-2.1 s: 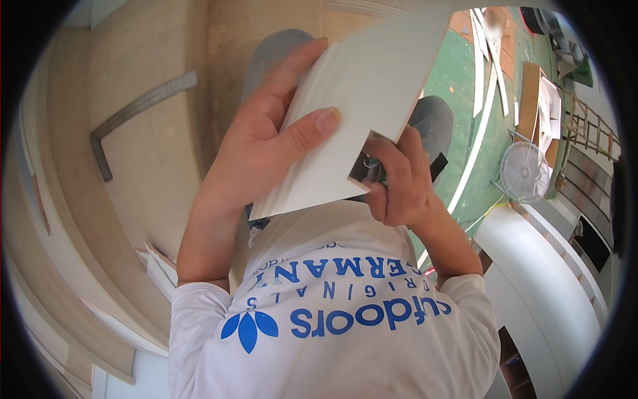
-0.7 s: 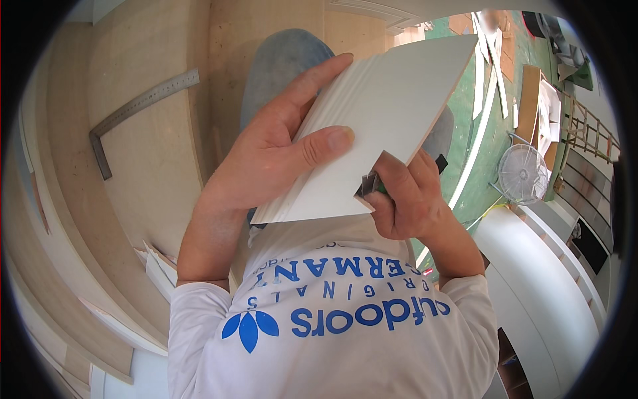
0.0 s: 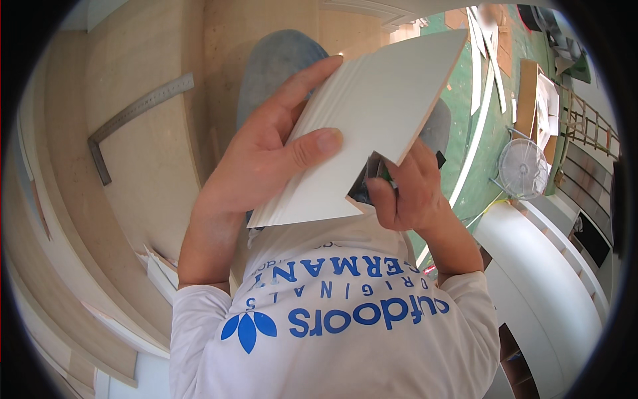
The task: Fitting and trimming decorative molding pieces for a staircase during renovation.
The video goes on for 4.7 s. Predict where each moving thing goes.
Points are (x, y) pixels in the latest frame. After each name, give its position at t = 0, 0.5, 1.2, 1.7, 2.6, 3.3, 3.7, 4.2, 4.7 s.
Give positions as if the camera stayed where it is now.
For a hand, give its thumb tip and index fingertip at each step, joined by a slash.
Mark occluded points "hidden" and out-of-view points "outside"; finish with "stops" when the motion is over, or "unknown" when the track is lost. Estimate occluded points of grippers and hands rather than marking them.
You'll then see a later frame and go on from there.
notched white molding piece: (359, 125) (363, 127) (372, 123) (357, 112) (167, 52) hidden hidden hidden hidden
green utility knife: (380, 174) (381, 174) (394, 167) (399, 148) (323, 23) (244, 29) stops
left hand: (343, 135)/(336, 68) (348, 138)/(338, 69) (360, 140)/(344, 64) (346, 127)/(312, 39) (159, 102)/(131, 68) unknown
right hand: (367, 180)/(365, 143) (367, 181)/(367, 141) (376, 175)/(373, 133) (400, 149)/(387, 117) (318, 13)/(313, 12) unknown

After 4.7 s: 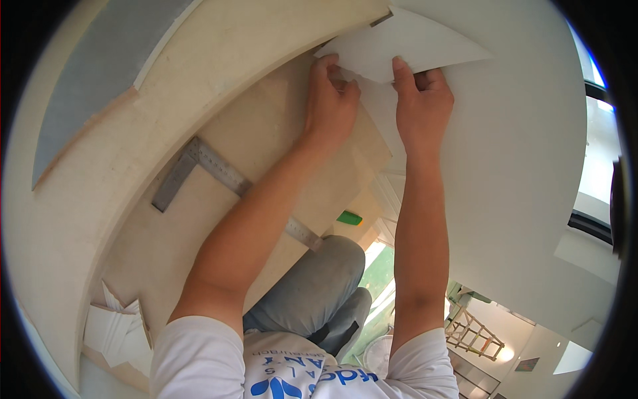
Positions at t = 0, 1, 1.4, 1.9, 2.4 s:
notched white molding piece: (399, 46) (402, 59) (403, 61) (404, 74) (408, 75)
left hand: (352, 84)/(334, 61) (353, 86)/(341, 52) (359, 97)/(352, 53) (366, 106)/(361, 60) (364, 105)/(367, 61)
right hand: (398, 61)/(402, 68) (413, 55)/(413, 67) (416, 57)/(426, 73) unknown

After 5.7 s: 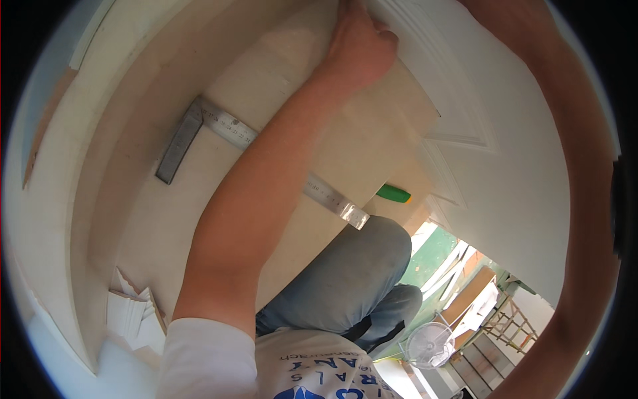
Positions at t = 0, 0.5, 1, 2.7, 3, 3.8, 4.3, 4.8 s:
notched white molding piece: (419, 10) (425, 27) (417, 17) outside outside outside (481, 40) (462, 302)
left hand: (378, 34)/outside (375, 26)/outside (368, 29)/(336, 4) (385, 37)/outside (389, 34)/(353, 3) (333, 19)/(330, 15) (307, 6)/(321, 11) (503, 97)/(502, 86)

